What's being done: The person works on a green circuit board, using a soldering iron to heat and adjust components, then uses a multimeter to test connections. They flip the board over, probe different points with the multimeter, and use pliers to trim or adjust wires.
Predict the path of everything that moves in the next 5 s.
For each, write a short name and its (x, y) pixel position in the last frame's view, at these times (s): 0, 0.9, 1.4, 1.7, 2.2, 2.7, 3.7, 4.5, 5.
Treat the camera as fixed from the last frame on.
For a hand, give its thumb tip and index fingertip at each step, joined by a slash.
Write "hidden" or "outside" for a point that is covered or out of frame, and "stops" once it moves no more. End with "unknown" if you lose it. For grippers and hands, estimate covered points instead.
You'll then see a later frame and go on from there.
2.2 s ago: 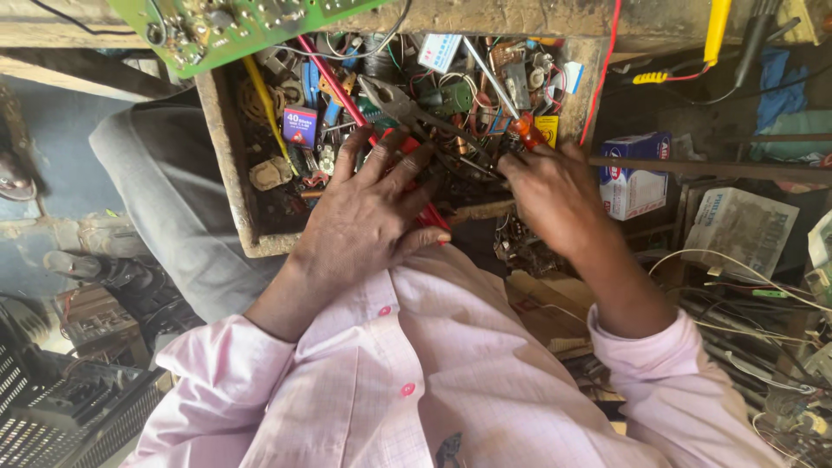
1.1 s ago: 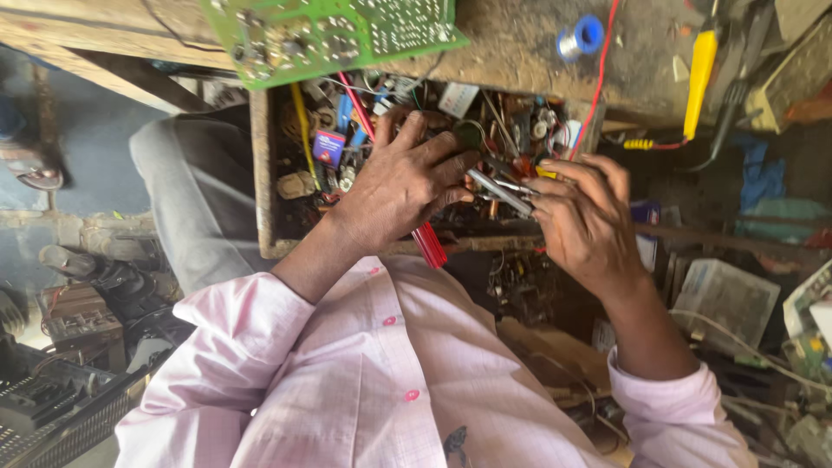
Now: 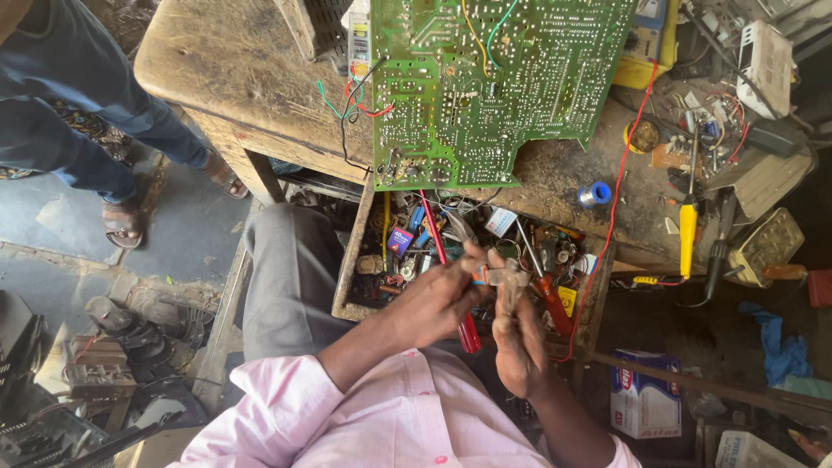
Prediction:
green circuit board: (487, 72) (416, 24) (409, 25) (410, 27) (404, 28) (411, 27) (404, 27) (400, 31) (409, 32)
wire cutters with red and blue handles: (502, 281) (455, 134) (448, 129) (448, 129) (447, 128) (460, 132) (443, 126) (442, 127) (451, 134)
left hand: (482, 291)/(487, 273) (342, 162)/(339, 144) (338, 162)/(336, 146) (340, 163)/(338, 149) stops
right hand: (499, 317)/(495, 252) (456, 153)/(468, 95) (447, 148)/(459, 96) (451, 144)/(461, 97) (452, 147)/(458, 98) (454, 143)/(475, 100) (445, 149)/(457, 95) (443, 147)/(455, 97) (444, 153)/(466, 98)

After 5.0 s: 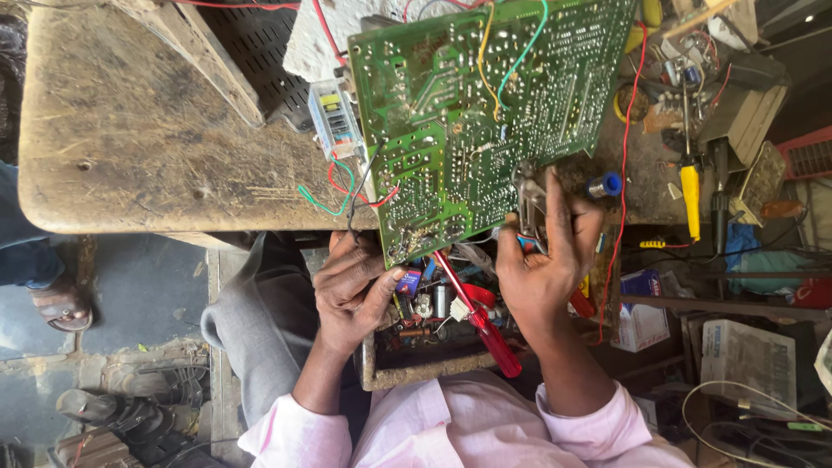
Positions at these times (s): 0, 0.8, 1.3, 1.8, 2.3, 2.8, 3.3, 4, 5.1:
green circuit board: (478, 114) (477, 120) (475, 120) (468, 122) (476, 127) (471, 145) (494, 133) (485, 128) (484, 130)
wire cutters with red and blue handles: (530, 208) (523, 206) (527, 199) (523, 195) (616, 220) (581, 273) (584, 258) (521, 220) (521, 222)
left hand: (405, 271)/(400, 256) (407, 274)/(402, 259) (409, 274)/(402, 262) (410, 276)/(403, 263) (406, 276)/(401, 263) (417, 287)/(407, 273) (425, 283)/(415, 267) (411, 280)/(402, 260) (410, 282)/(402, 260)
right hand: (516, 223)/(552, 171) (516, 225)/(544, 174) (523, 215)/(542, 168) (527, 213)/(539, 170) (610, 231)/(611, 202) (600, 281)/(551, 276) (565, 262)/(613, 231) (511, 231)/(544, 196) (509, 235)/(543, 200)

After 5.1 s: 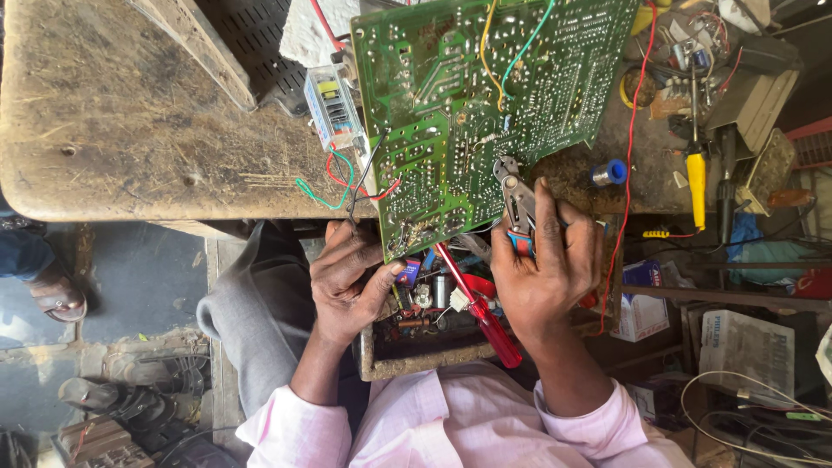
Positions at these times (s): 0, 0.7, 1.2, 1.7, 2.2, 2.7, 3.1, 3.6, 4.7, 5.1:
wire cutters with red and blue handles: (519, 205) (519, 203) (590, 230) (573, 247) (564, 248) (525, 211) (518, 205) (518, 203) (519, 200) (624, 246)
right hand: (507, 219)/(541, 182) (507, 221)/(539, 181) (590, 248)/(583, 208) (589, 252)/(537, 250) (538, 250)/(586, 215) (500, 216)/(547, 185) (498, 213)/(541, 180) (501, 213)/(538, 181) (513, 215)/(540, 182) (667, 252)/(604, 203)

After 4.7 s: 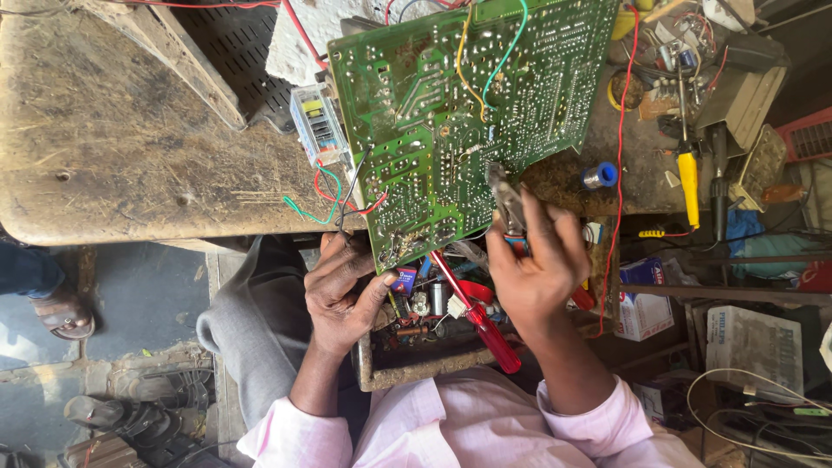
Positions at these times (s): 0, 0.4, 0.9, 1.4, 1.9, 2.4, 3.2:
wire cutters with red and blue handles: (510, 207) (615, 249) (547, 234) (504, 207) (505, 205) (506, 204) (574, 257)
right hand: (505, 221)/(528, 188) (657, 254)/(593, 207) (525, 241)/(565, 207) (483, 214)/(521, 180) (489, 214)/(524, 178) (496, 222)/(522, 178) (602, 234)/(538, 240)

